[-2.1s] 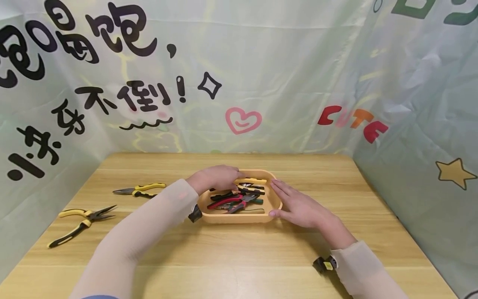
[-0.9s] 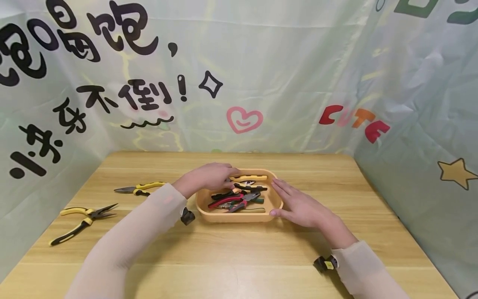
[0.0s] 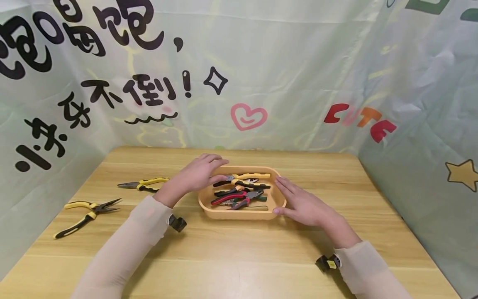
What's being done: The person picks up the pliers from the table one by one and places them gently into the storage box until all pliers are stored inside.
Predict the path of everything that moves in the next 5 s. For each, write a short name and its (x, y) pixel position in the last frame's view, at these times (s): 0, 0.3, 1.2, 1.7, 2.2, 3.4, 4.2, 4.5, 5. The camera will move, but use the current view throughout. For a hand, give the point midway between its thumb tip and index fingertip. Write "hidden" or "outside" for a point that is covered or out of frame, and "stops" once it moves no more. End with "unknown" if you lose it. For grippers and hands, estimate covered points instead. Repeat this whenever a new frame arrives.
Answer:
left hand: (231, 170) (226, 170) (202, 172) (189, 172) (173, 177) (160, 186) (154, 185) stops

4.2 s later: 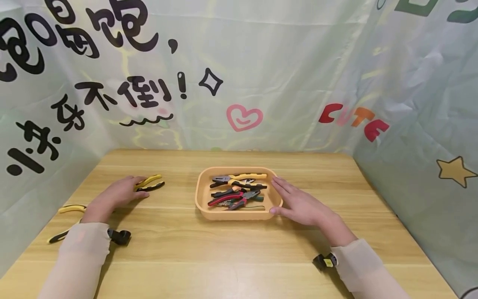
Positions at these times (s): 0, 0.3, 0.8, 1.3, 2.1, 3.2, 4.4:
yellow and black pointed pliers with wavy grips: (143, 185) (143, 185) (144, 185) (144, 185) (147, 182) (154, 180) (165, 181)
left hand: (150, 187) (147, 187) (147, 189) (148, 189) (150, 187) (158, 184) (170, 185)

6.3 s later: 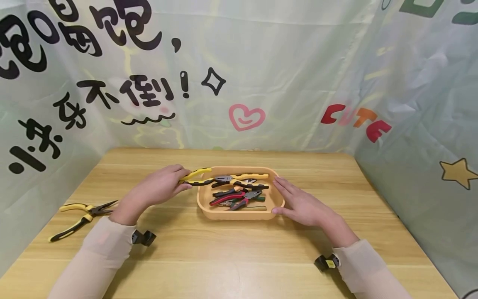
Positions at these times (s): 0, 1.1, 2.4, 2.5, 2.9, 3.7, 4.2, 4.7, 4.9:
yellow and black pointed pliers with wavy grips: (189, 179) (209, 177) (230, 182) (231, 182) (237, 184) (243, 190) stops
left hand: (194, 181) (214, 179) (232, 186) (233, 186) (238, 188) (245, 192) stops

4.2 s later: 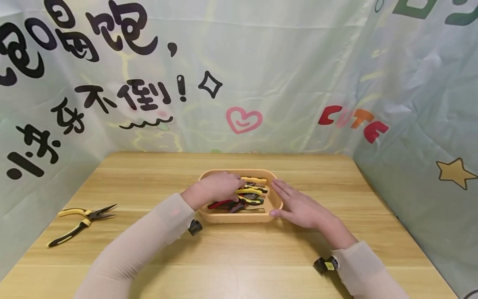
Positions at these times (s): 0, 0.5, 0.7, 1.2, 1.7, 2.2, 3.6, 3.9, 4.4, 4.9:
left hand: (243, 197) (241, 197) (241, 196) (238, 193) (236, 190) (233, 184) (204, 183) (197, 182) (177, 182) (156, 184)

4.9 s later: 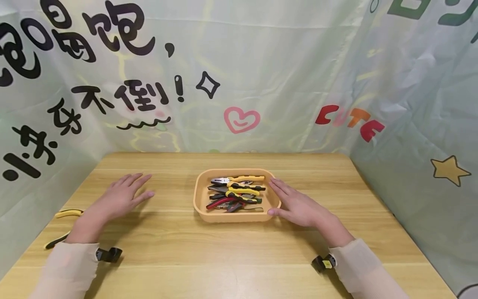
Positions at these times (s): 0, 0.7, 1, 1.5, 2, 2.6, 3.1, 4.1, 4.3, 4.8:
yellow and black open-jawed long-nose pliers: (70, 221) (70, 221) (70, 221) (70, 221) (70, 221) (95, 211) (87, 218) (91, 219) (93, 217) (97, 215)
left hand: (154, 184) (133, 187) (127, 192) (118, 199) (111, 207) (110, 207) (101, 212) (106, 213) (108, 213) (112, 210)

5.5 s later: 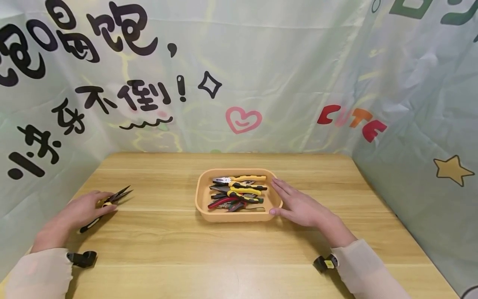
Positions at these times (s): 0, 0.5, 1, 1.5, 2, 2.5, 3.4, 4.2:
yellow and black open-jawed long-nose pliers: (106, 204) (110, 200) (113, 197) (117, 196) (124, 195) (133, 196) (143, 193) (157, 186)
left hand: (117, 201) (120, 197) (124, 195) (128, 193) (136, 194) (145, 194) (154, 190) (167, 185)

